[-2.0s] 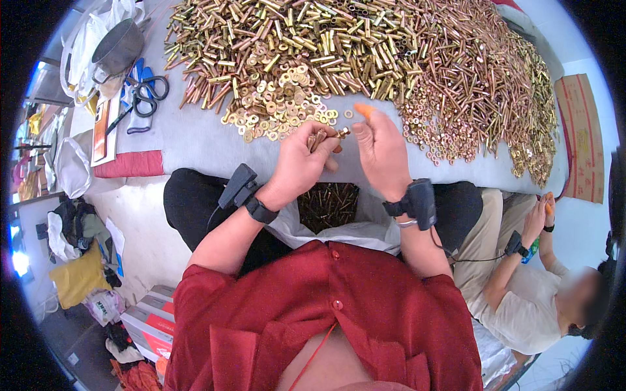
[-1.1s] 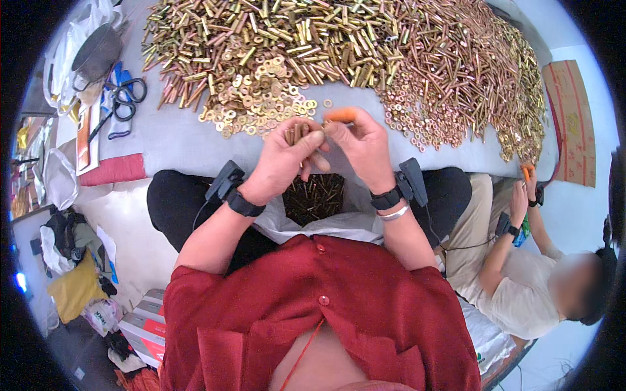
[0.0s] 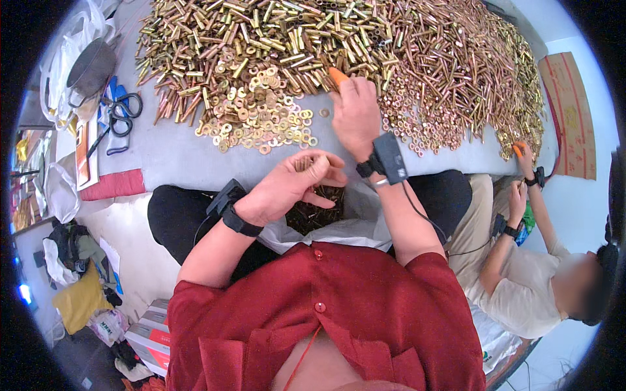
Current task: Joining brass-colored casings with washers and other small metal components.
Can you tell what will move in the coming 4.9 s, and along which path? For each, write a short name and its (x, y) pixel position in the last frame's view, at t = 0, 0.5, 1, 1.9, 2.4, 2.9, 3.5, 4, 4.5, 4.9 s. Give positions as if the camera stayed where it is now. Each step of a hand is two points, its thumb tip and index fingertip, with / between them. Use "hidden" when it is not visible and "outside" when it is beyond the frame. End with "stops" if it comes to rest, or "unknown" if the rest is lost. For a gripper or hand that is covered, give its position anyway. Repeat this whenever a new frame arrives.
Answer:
bunch of copper-colored bolts: (304, 164) (296, 151) (298, 152) (291, 144) (292, 145) (284, 135) (296, 146) (306, 156) (296, 145) (291, 140)
brass casing: hidden (368, 130) (328, 148) (318, 140) (319, 139) (301, 136) hidden hidden (328, 137) (320, 131)
brass washer: (324, 112) (324, 112) (324, 112) (324, 138) (325, 137) hidden hidden hidden hidden hidden
left hand: (329, 158)/(341, 165) (323, 146)/(325, 147) (324, 153)/(326, 155) (314, 143)/(316, 145) (315, 142)/(315, 142) (297, 135)/(297, 134) (307, 148)/(304, 145) (325, 152)/(321, 146) (322, 145)/(321, 142) (316, 137)/(318, 135)
right hand: (335, 95)/(334, 82) (372, 133)/(380, 116) (340, 147)/(337, 140) (331, 143)/(333, 138) (341, 154)/(350, 142) (364, 121)/(372, 119) (328, 142)/(325, 132) (337, 144)/(342, 139) (354, 129)/(333, 130) (379, 122)/(337, 118)

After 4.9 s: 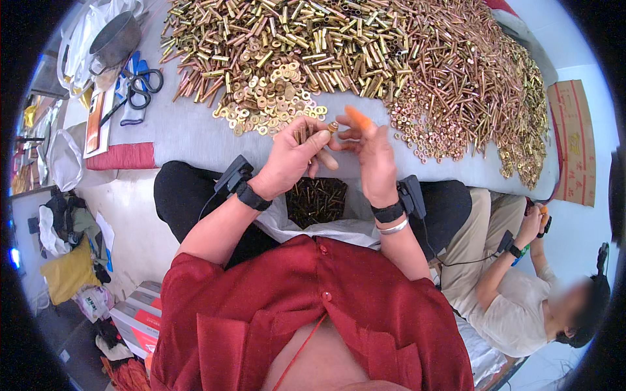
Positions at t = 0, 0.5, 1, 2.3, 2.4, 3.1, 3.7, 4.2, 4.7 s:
bunch of copper-colored bolts: (302, 134) (320, 166) (311, 146) (306, 148) (308, 148) (304, 142) (311, 148) (312, 154) (309, 140)
brass casing: (331, 128) (352, 176) hidden hidden hidden hidden hidden hidden hidden
brass casing: hidden hidden (359, 123) (333, 146) (334, 147) (329, 136) (334, 142) (333, 144) (333, 133)
left hand: (325, 133)/(328, 132) (342, 165)/(352, 165) (336, 149)/(337, 150) (330, 148)/(328, 148) (330, 149)/(328, 148) (325, 141)/(323, 140) (329, 148)/(328, 145) (327, 150)/(326, 142) (327, 140)/(325, 138)
right hand: (386, 125)/(347, 118) (389, 101)/(399, 93) (361, 128)/(365, 112) (345, 143)/(347, 140) (346, 144)/(349, 141) (386, 109)/(399, 106) (346, 146)/(348, 136) (340, 141)/(350, 138) (352, 126)/(344, 122)

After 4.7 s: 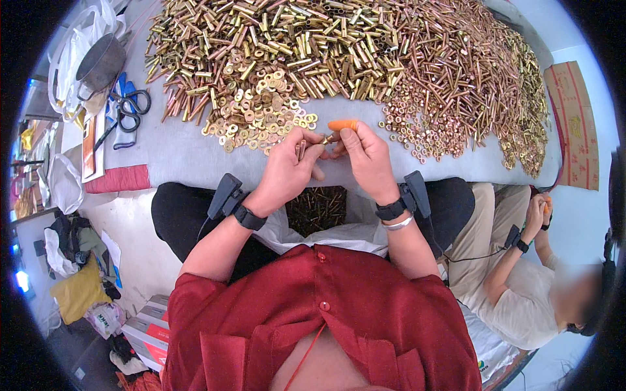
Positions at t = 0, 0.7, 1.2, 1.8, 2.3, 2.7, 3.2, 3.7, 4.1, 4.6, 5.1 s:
bunch of copper-colored bolts: (301, 150) (294, 147) (306, 156) (292, 144) (314, 165) (302, 153) (310, 159) (304, 156) (281, 139) (288, 141) (295, 148)
brass casing: (326, 140) (317, 137) (325, 147) (323, 135) (346, 176) hidden hidden hidden hidden hidden hidden
brass casing: hidden hidden hidden hidden hidden hidden (337, 137) (321, 152) (303, 128) (314, 133) (319, 146)
left hand: (320, 148)/(317, 145) (314, 144)/(312, 141) (322, 151)/(320, 143) (318, 141)/(321, 139) (335, 164)/(340, 160) (323, 150)/(331, 151) (331, 163)/(335, 165) (327, 157)/(332, 167) (302, 132)/(309, 133) (310, 140)/(311, 141) (316, 148)/(318, 149)
right hand: (344, 131)/(336, 128) (333, 139)/(332, 126) (334, 141)/(341, 134) (380, 119)/(333, 126) (361, 94)/(374, 89) (360, 104)/(369, 92) (341, 139)/(343, 125) (332, 151)/(330, 139) (325, 148)/(330, 141) (341, 142)/(346, 138) (327, 150)/(329, 144)

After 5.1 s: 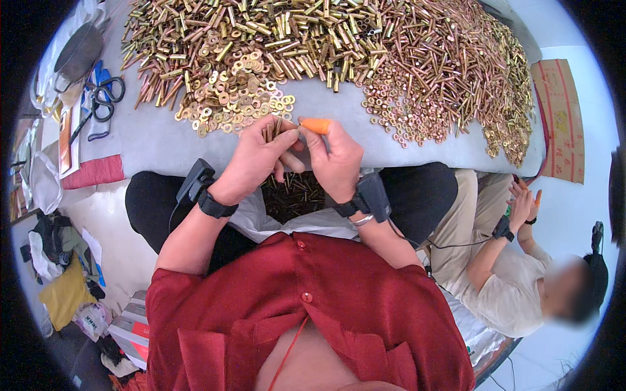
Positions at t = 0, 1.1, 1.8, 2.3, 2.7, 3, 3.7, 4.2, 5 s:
bunch of copper-colored bolts: (272, 131) (284, 140) (276, 142) (271, 137) (271, 134) (275, 130) (268, 126) (285, 139) (259, 125)
brass casing: (296, 129) (307, 130) (297, 132) (295, 127) (296, 124) (297, 122) (300, 116) hidden hidden
left hand: (294, 131)/(296, 133) (300, 137)/(298, 133) (295, 137)/(293, 134) (293, 134)/(291, 131) (292, 129)/(290, 125) (299, 126)/(298, 122) (292, 121)/(296, 121) (304, 135)/(305, 134) (283, 115)/(289, 119)
right hand: (305, 133)/(308, 127) (319, 131)/(317, 120) (310, 131)/(314, 124) (307, 125)/(308, 117) (304, 117)/(316, 114) (314, 117)/(311, 107) (355, 106)/(316, 114) (339, 91)/(350, 76) (314, 104)/(315, 96)

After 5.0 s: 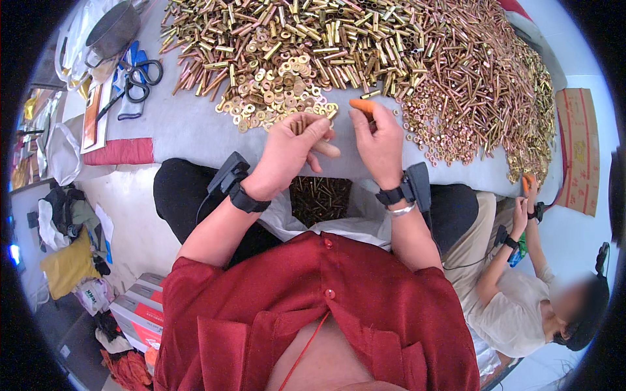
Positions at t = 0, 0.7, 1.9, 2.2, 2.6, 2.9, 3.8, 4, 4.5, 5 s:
bunch of copper-colored bolts: (299, 127) (302, 131) (312, 137) (306, 137) (306, 137) (305, 136) (313, 132) (308, 128) hidden hidden
brass casing: (331, 114) (332, 125) (342, 130) (337, 131) (335, 131) (334, 129) (345, 128) (340, 123) (352, 170) hidden
left hand: (325, 120)/(329, 125) (327, 128)/(330, 130) (333, 135)/(334, 135) (328, 137)/(329, 134) (326, 135)/(327, 130) (325, 133)/(326, 128) (335, 136)/(339, 131) (331, 128)/(336, 126) (345, 167)/(348, 168) (402, 98)/(412, 96)
right hand: (354, 113)/(356, 106) (342, 128)/(344, 124) (356, 129)/(356, 115) (352, 130)/(350, 114) (350, 132)/(347, 120) (348, 132)/(347, 122) (352, 127)/(343, 122) (409, 120)/(356, 116) (403, 128)/(379, 126) (448, 126)/(464, 124)

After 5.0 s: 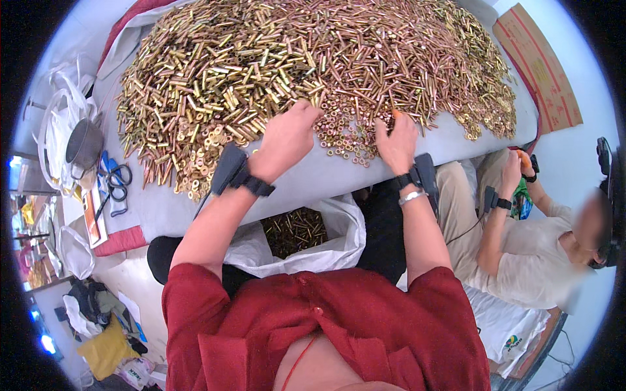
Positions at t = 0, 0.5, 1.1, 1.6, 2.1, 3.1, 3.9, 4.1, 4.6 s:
brass casing: (280, 134) (280, 134) (280, 134) (280, 134) (280, 134) (280, 134) (280, 134) (280, 134) (276, 159)
bunch of copper-colored bolts: hidden hidden hidden hidden (246, 167) (241, 214) (250, 173) (250, 176) (252, 182)
left hand: (310, 123)/(319, 115) (336, 96)/(334, 95) (322, 119)/(323, 113) (311, 117)/(315, 106) (251, 148)/(265, 147) (244, 209)/(257, 209) (255, 172)/(263, 170) (256, 172)/(266, 171) (262, 178)/(267, 177)
right hand: (378, 122)/(395, 111) (360, 110)/(373, 97) (336, 122)/(340, 102) (373, 117)/(370, 108) (360, 111)/(376, 104) (309, 146)/(347, 103) (304, 143)/(315, 117) (294, 142)/(286, 136) (281, 158)/(282, 149)

